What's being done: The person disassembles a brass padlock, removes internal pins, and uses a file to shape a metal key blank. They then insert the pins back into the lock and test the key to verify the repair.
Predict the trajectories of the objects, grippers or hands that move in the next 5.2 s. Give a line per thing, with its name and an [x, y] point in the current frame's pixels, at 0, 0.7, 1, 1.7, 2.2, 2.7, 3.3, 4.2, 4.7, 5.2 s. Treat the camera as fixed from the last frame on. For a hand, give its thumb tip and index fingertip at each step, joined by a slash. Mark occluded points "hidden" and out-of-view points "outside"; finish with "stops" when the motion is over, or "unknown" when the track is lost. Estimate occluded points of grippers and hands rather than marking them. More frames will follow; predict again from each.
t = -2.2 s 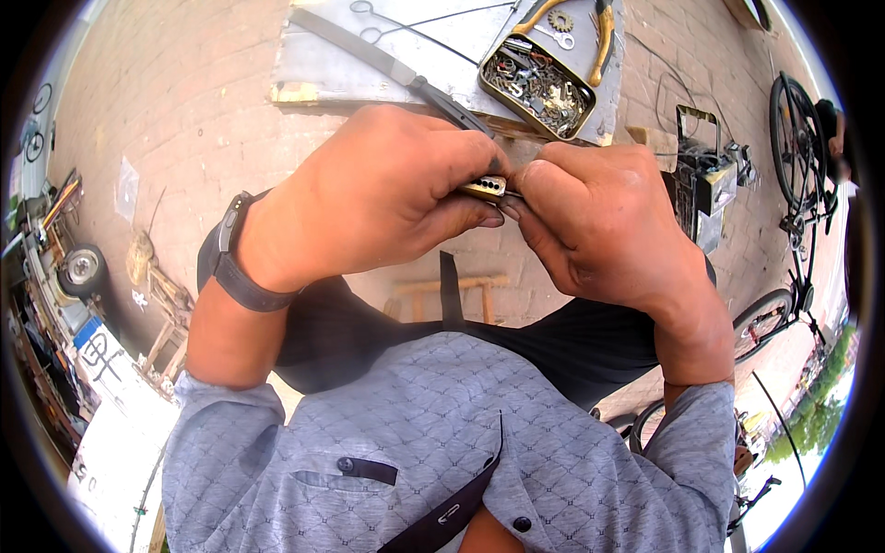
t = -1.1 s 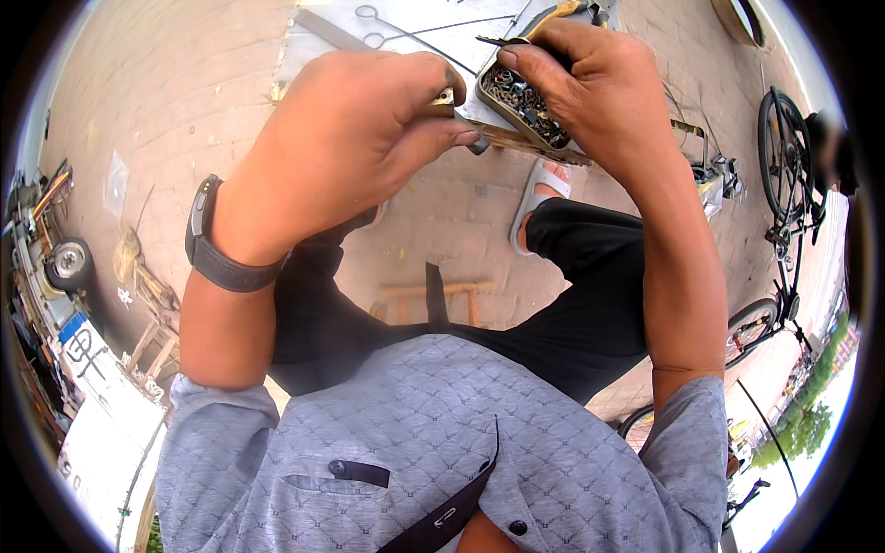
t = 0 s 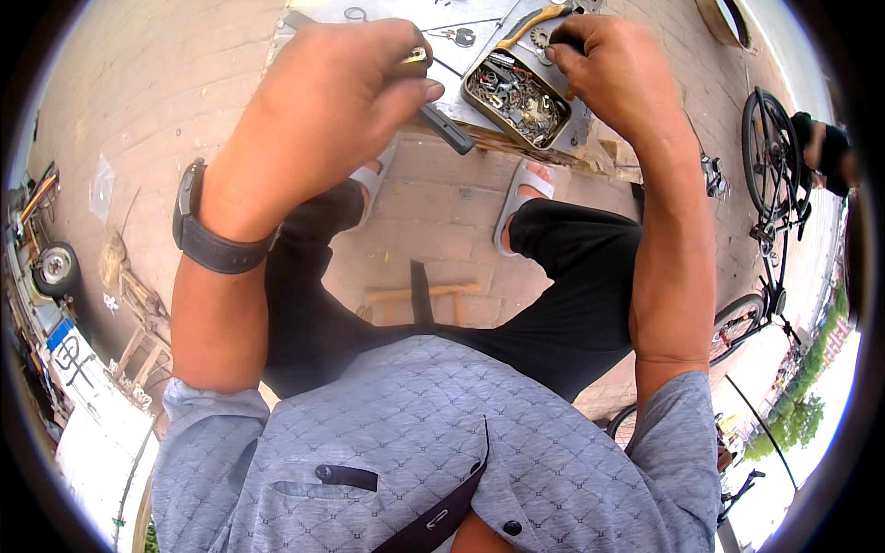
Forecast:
brass padlock: [411, 62] [387, 53] [385, 52] [394, 60] [426, 81] [428, 93] [433, 106] [445, 126] [447, 157] [449, 167]
silver key blank: hidden hidden hidden hidden [495, 89] [497, 105] [498, 118] [506, 141] [494, 166] [491, 175]
left hand: [414, 78]/[409, 61] [410, 76]/[409, 57] [404, 76]/[403, 57] [416, 87]/[421, 64] [447, 120]/[461, 82] [444, 133]/[462, 95] [448, 149]/[463, 110] [460, 164]/[484, 133] [456, 187]/[477, 152] [457, 197]/[478, 164]
right hand: [557, 46]/[564, 39] [570, 58]/[573, 53] [568, 58]/[574, 55] [561, 50]/[569, 41] [533, 109]/[532, 89] [535, 119]/[535, 97] [535, 122]/[526, 109] [523, 160]/[537, 152] [519, 177]/[535, 177] [511, 186]/[522, 180]

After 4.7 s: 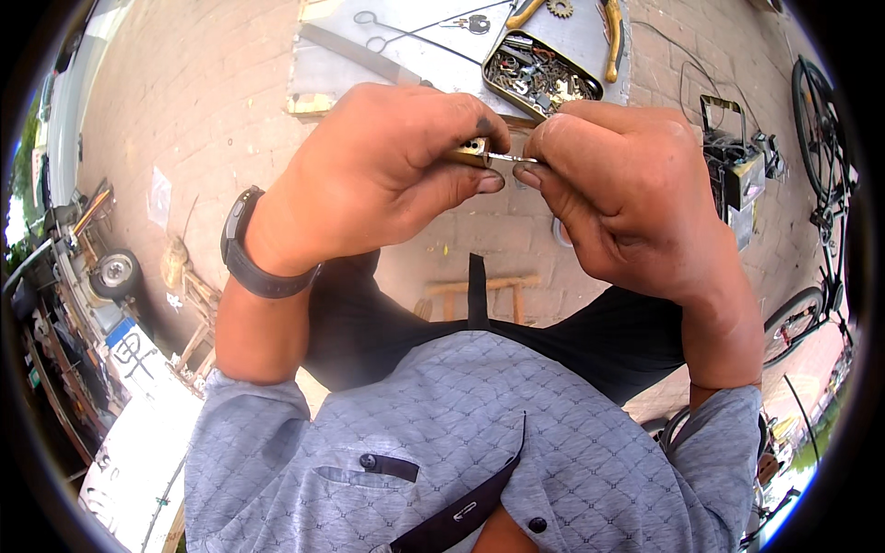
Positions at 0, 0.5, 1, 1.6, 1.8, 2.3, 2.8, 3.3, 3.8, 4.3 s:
brass padlock: [469, 152] [471, 162] [469, 160] [464, 151] [480, 172] [479, 152] [486, 163] [484, 167] [478, 155] [404, 89]
silver key blank: [514, 159] [511, 169] [503, 167] [512, 162] [521, 179] [518, 157] [516, 171] [517, 177] [479, 127] [440, 80]
left hand: [483, 183]/[499, 144] [484, 193]/[501, 157] [485, 192]/[500, 152] [469, 185]/[487, 151] [476, 189]/[496, 156] [473, 172]/[497, 145] [474, 181]/[500, 154] [477, 188]/[501, 161] [460, 174]/[478, 145] [400, 109]/[405, 88]
right hand: [547, 168]/[562, 167] [539, 179]/[547, 172] [534, 174]/[538, 169] [539, 174]/[547, 169] [535, 185]/[540, 175] [538, 167]/[530, 154] [523, 189]/[549, 186] [537, 190]/[553, 189] [505, 167]/[529, 165] [489, 90]/[490, 74]

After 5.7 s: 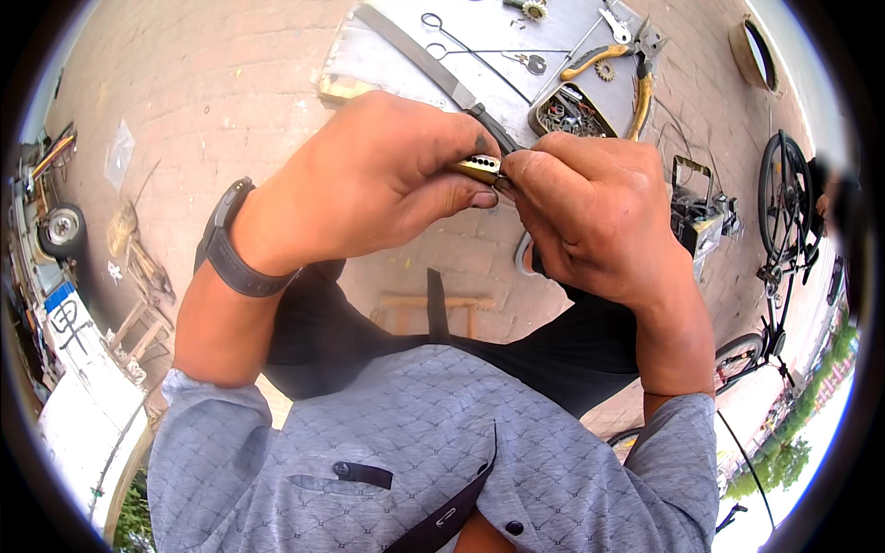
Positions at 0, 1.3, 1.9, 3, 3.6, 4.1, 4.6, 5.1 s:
brass padlock: [478, 167] [525, 159] [529, 165] stops
silver key blank: [505, 178] [547, 170] [554, 180] stops
left hand: [471, 186]/[495, 163] [517, 171]/[552, 143] [526, 179]/[552, 152] stops
right hand: [528, 188]/[538, 187] [566, 183]/[560, 197] [576, 184]/[564, 203] [575, 179]/[558, 199] stops

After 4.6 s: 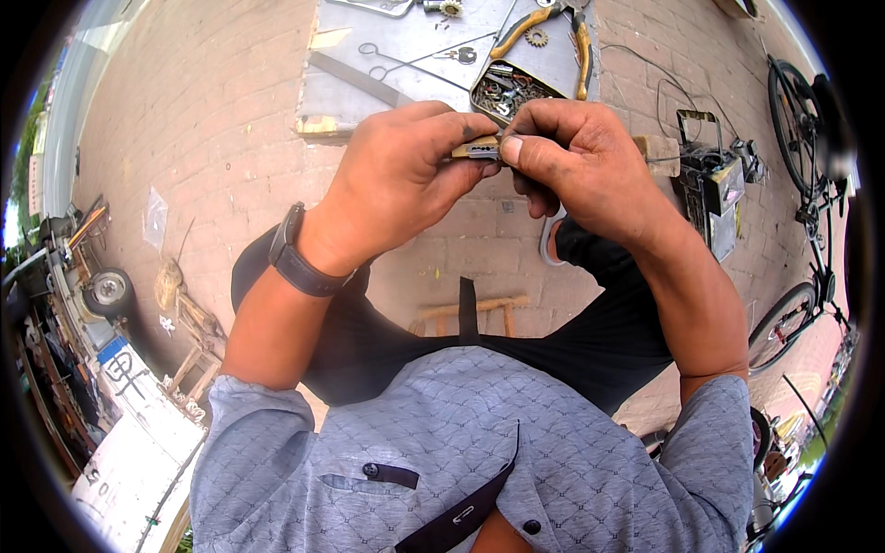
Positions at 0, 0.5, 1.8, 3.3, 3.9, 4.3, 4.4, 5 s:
brass padlock: [477, 148] [477, 148] [437, 103] outside outside outside stops
silver key blank: [491, 152] [491, 152] [504, 118] [543, 116] [544, 106] [530, 63] [518, 50] [442, 52]
left hand: [477, 164]/[492, 127] [475, 163]/[489, 126] [440, 118]/[443, 93] [504, 1]/outside [493, 2]/outside outside [446, 16]/[440, 6] [426, 85]/[430, 49]
right hand: [507, 146]/[506, 165] [507, 146]/[505, 165] [516, 120]/[513, 143] [562, 115]/[549, 132] [565, 110]/[550, 125] [550, 69]/[531, 81] [537, 60]/[518, 70] [458, 70]/[446, 74]

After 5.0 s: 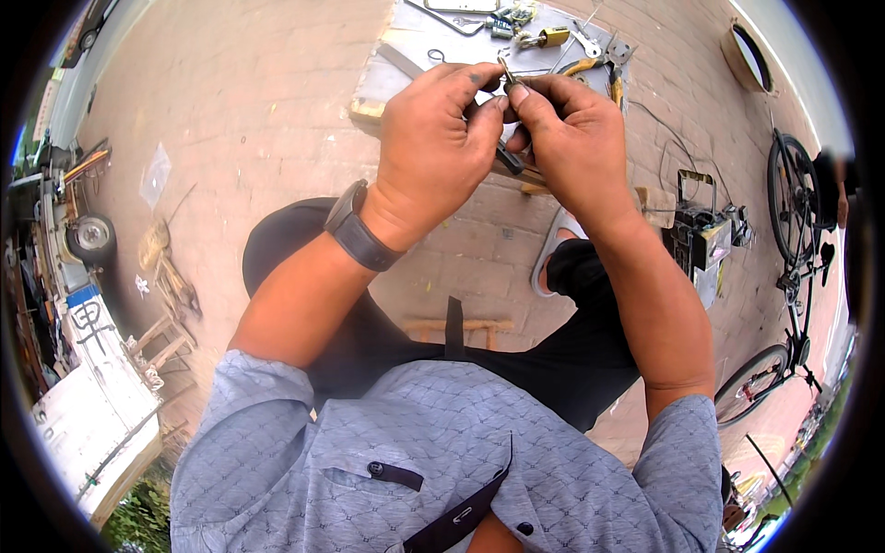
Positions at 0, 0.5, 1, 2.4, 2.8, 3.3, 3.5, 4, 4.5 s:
silver key blank: [507, 73] [481, 92] [466, 79] [476, 85] [478, 85] [483, 88] [484, 88] [482, 91] [477, 91]
left hand: [491, 97]/[501, 68] [473, 101]/[480, 75] [442, 83]/[448, 79] [457, 96]/[461, 80] [455, 101]/[464, 82] stops
right hand: [519, 92]/[504, 93] [491, 102]/[482, 100] [492, 89]/[479, 87] [492, 91]/[477, 90] stops

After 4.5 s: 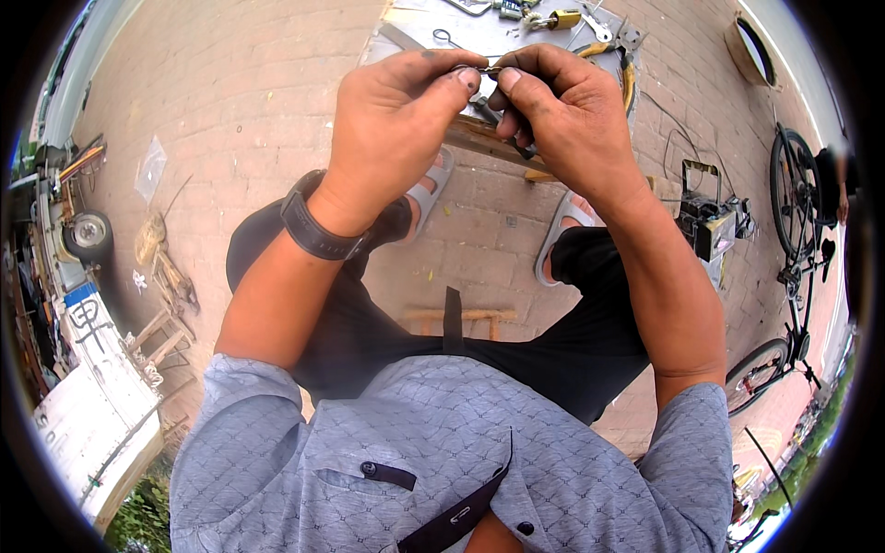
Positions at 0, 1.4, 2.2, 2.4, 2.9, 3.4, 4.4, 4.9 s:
brass padlock: [563, 19] [563, 19] [550, 16] [551, 14] [574, 59] [572, 71] stops
silver key blank: [488, 71] [534, 38] [626, 44] [623, 48] [600, 83] [591, 81] stops
left hand: [468, 80]/[481, 62] [524, 46]/[520, 35] [556, 29]/[536, 3] [558, 23]/[542, 2] [563, 66]/[575, 49] [562, 83]/[575, 59] [563, 83]/[573, 55] [555, 83]/[578, 58]
right hand: [507, 76]/[491, 75] [540, 62]/[526, 57] [642, 60]/[626, 55] [638, 64]/[624, 58] [616, 94]/[603, 88] [602, 89]/[588, 84] stops

